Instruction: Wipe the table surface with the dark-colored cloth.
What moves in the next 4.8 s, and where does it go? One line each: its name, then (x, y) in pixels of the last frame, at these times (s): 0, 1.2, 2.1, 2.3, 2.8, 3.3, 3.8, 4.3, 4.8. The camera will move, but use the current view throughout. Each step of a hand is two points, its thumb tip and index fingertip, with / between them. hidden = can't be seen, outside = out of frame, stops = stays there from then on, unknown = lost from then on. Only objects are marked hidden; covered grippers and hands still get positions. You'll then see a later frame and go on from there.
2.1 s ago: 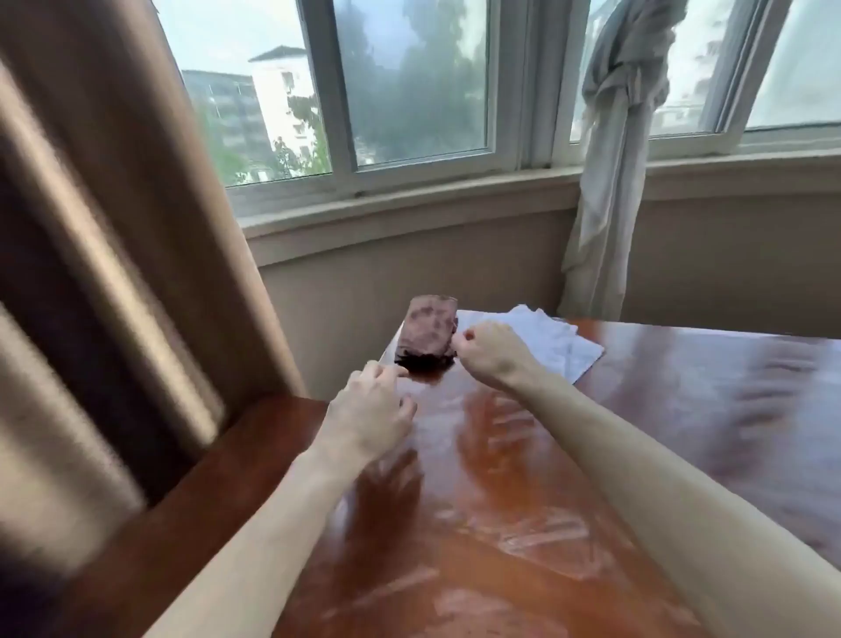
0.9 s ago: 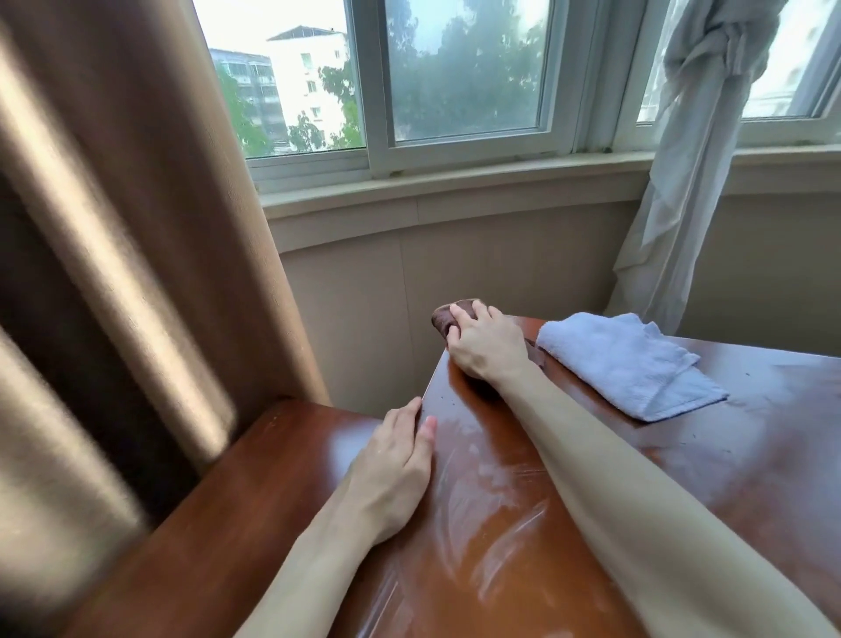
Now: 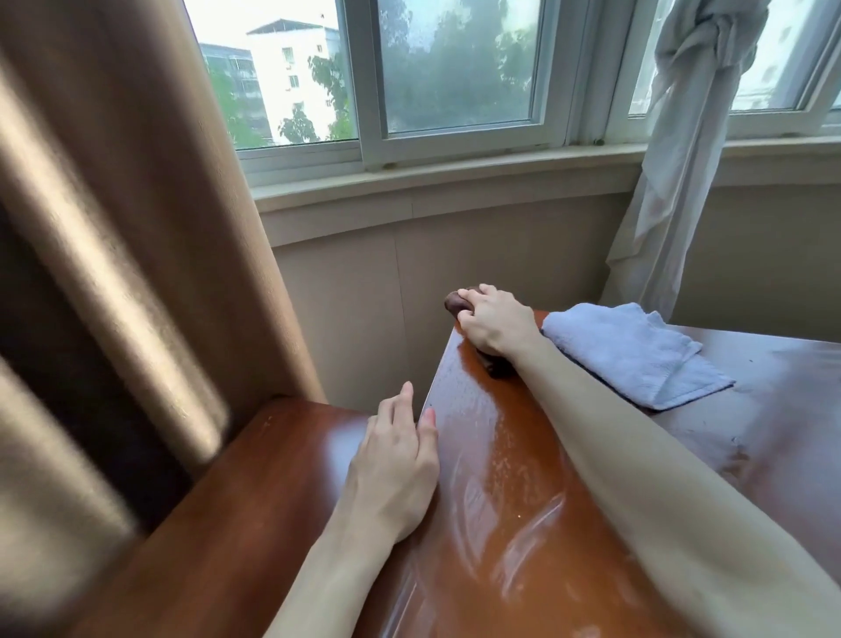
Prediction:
dark brown cloth: (480, 329) (455, 390) outside outside (497, 635) (536, 482) (505, 349) (545, 559) (502, 348)
left hand: (426, 407)/(407, 375) (383, 430)/(379, 398) outside outside outside/(335, 628) (405, 469)/(402, 444) (419, 441)/(425, 443) (421, 444)/(421, 459) (428, 437)/(416, 414)
right hand: (468, 311)/(461, 293) (434, 398)/(419, 363) outside/(315, 632) outside (463, 622)/(428, 532) (503, 449)/(500, 431) (486, 330)/(479, 339) (497, 538)/(475, 450) (486, 329)/(474, 328)

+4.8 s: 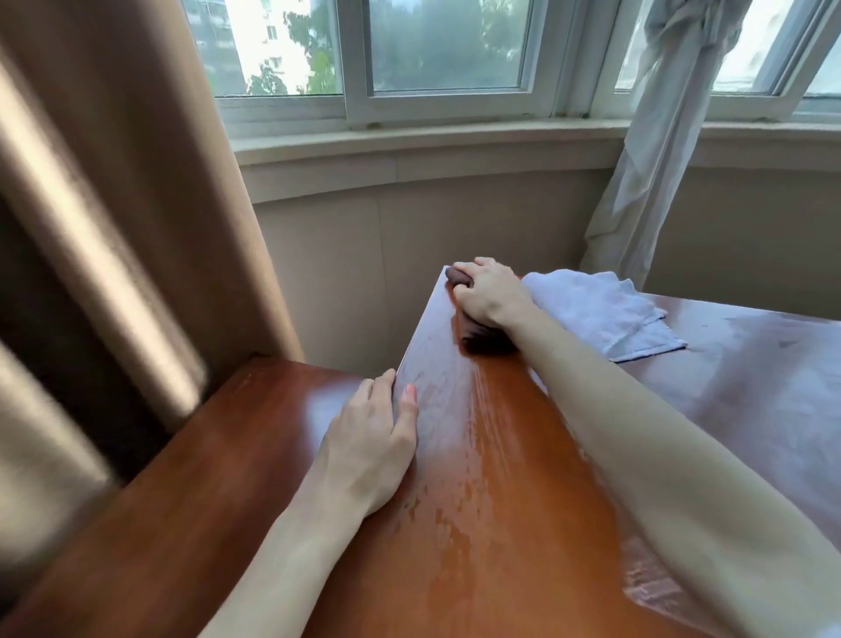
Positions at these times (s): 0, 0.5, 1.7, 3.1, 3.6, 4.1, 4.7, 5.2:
dark brown cloth: (478, 308) (413, 491) outside (545, 389) (661, 536) (715, 457) (710, 405) (626, 416)
white folded cloth: (602, 313) (602, 313) (602, 313) (602, 313) (602, 313) (602, 313) (594, 286) (497, 336)
left hand: (405, 381)/(394, 363) (329, 416)/(338, 405) outside/(251, 607) (402, 471)/(394, 435) (401, 475)/(394, 432) (593, 360)/(582, 323) (551, 275)/(548, 275) (443, 360)/(456, 344)
right hand: (464, 289)/(453, 288) (370, 478)/(333, 422) outside/(380, 579) (527, 350)/(503, 337) (630, 479)/(576, 436) (683, 413)/(633, 379) (692, 362)/(663, 337) (596, 383)/(560, 348)

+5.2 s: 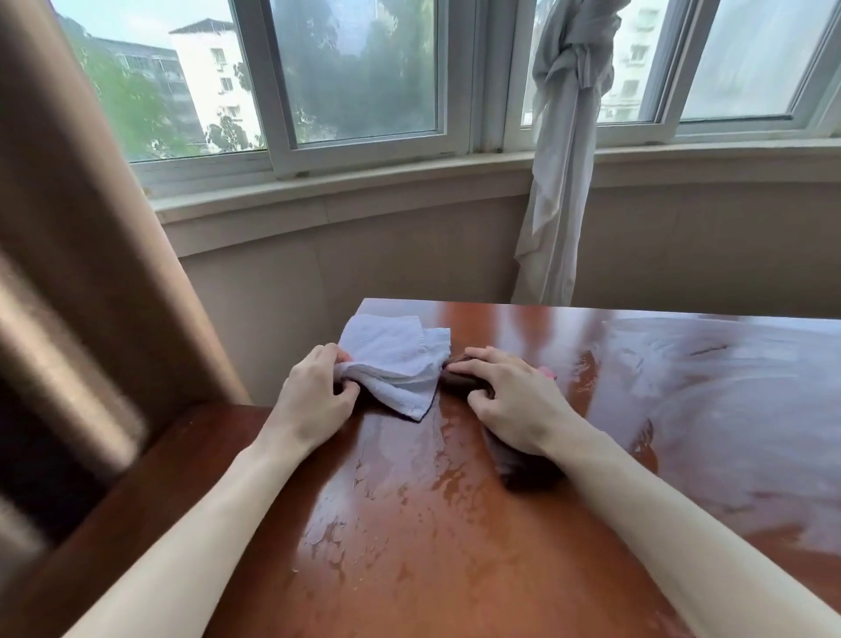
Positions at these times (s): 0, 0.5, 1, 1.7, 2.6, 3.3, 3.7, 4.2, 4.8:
dark brown cloth: (506, 418) (461, 323) (515, 432) (380, 574) outside (314, 609) outside outside (613, 599)
left hand: (346, 387)/(356, 371) (358, 368)/(376, 349) (332, 427)/(345, 389) (236, 589)/(244, 530) outside/(191, 592) outside/(107, 618) outside/(190, 625) outside/(367, 590) (470, 570)/(443, 494)
right hand: (478, 392)/(449, 364) (446, 307)/(427, 296) (485, 400)/(465, 374) (341, 560)/(307, 518) outside (231, 609)/(258, 540) (421, 619)/(399, 524) outside/(499, 602) (554, 552)/(535, 467)

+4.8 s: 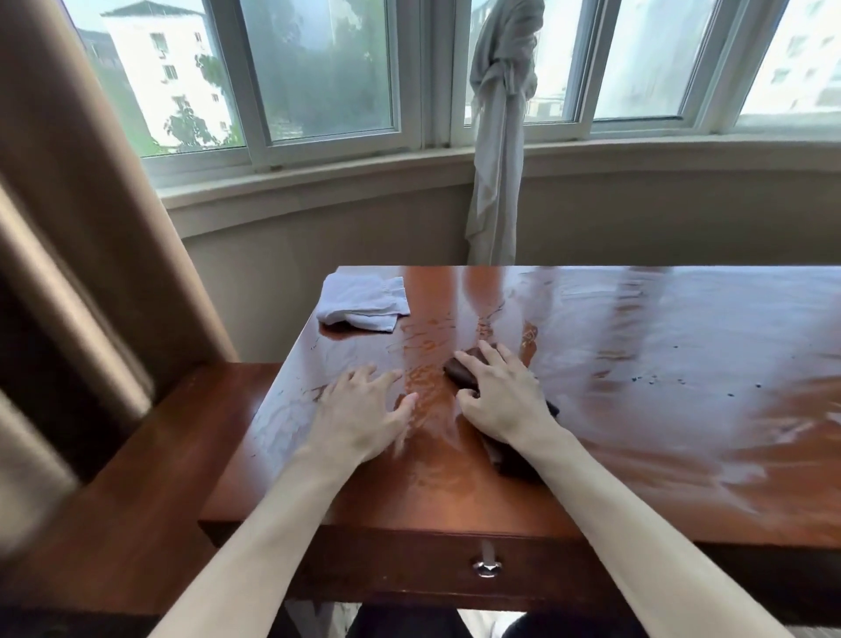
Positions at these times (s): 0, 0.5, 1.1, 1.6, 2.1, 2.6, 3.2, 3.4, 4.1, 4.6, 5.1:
dark brown cloth: (499, 412) (467, 328) (506, 337) (513, 360) (477, 285) (512, 368) (501, 311) (493, 284) (518, 403) (457, 317) (500, 317)
left hand: (415, 393)/(400, 365) (456, 362)/(429, 329) stops
right hand: (466, 389)/(457, 349) (448, 307)/(437, 293) (487, 316)/(478, 298) (491, 338)/(480, 312) (468, 269)/(459, 261) (489, 347)/(476, 321) (486, 294)/(476, 282) (484, 270)/(478, 261) (494, 385)/(473, 351) (443, 306)/(422, 292) (486, 302)/(475, 284)

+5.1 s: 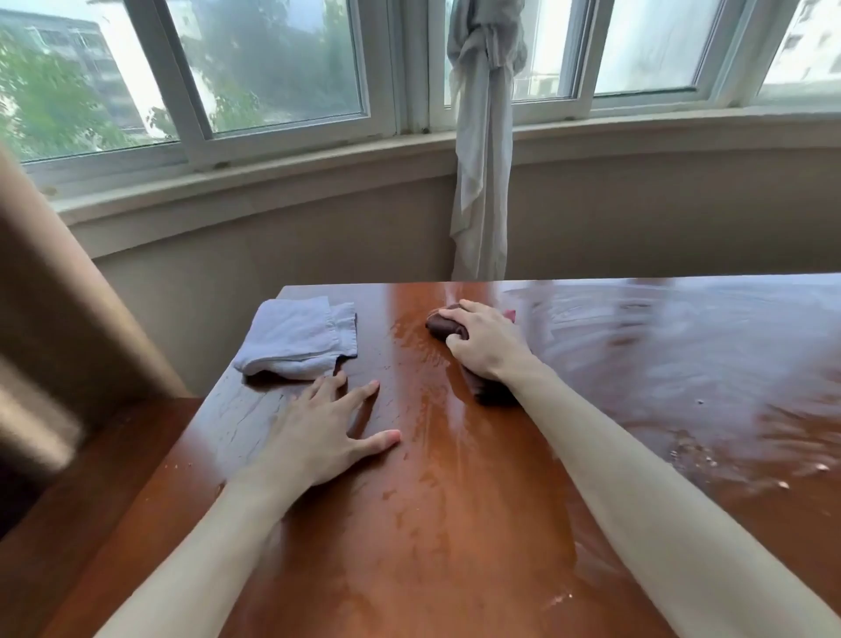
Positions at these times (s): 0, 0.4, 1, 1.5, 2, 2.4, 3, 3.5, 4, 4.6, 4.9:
dark brown cloth: (473, 354) (492, 474) (411, 318) (471, 410) (488, 392) (481, 309) (538, 570) (554, 537) (511, 568) outside (479, 593)
left hand: (399, 433)/(376, 376) (401, 433)/(375, 379) (399, 435)/(379, 373) (402, 431)/(376, 377) (399, 433)/(375, 378) (399, 430)/(377, 373) (393, 457)/(379, 416) (341, 575)/(329, 496) (338, 581)/(324, 495) outside/(265, 583) (315, 611)/(314, 534)
right hand: (454, 336)/(441, 311) (460, 451)/(430, 407) (396, 305)/(375, 293) (444, 389)/(425, 354) (462, 372)/(441, 340) (467, 296)/(461, 280) (498, 536)/(468, 466) (525, 498)/(509, 440) (470, 523)/(455, 457) outside/(319, 597) (428, 558)/(401, 492)

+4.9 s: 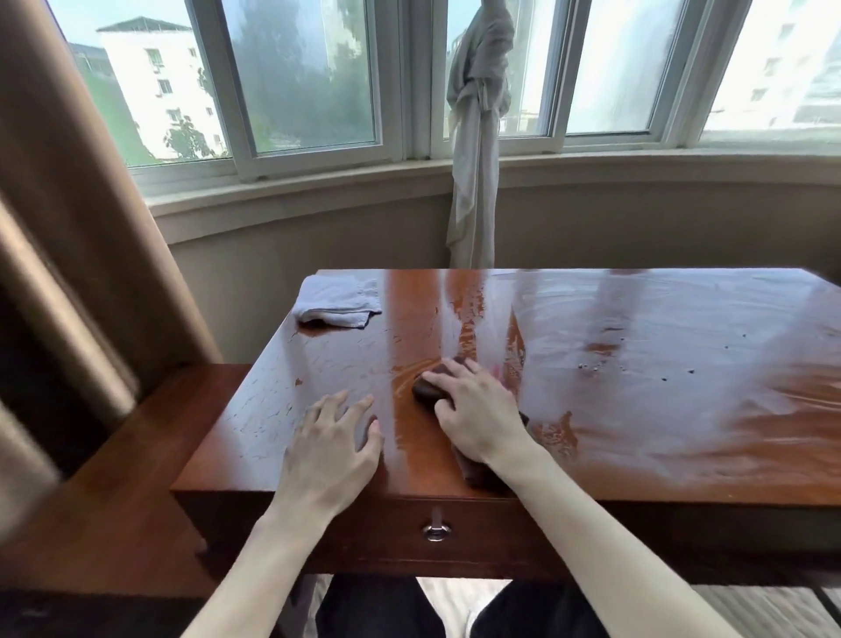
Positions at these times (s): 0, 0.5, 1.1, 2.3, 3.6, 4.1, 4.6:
dark brown cloth: (470, 426) (572, 443) (571, 405) (513, 304) (542, 347) (538, 308) (546, 332)
left hand: (375, 422)/(369, 392) (404, 427)/(393, 396) (409, 425)/(394, 395) (462, 325)/(448, 309) stops
right hand: (440, 403)/(422, 373) (556, 420)/(525, 388) (544, 380)/(533, 348) (502, 287)/(489, 277) (523, 326)/(507, 309) (527, 290)/(515, 281) (530, 314)/(514, 300)

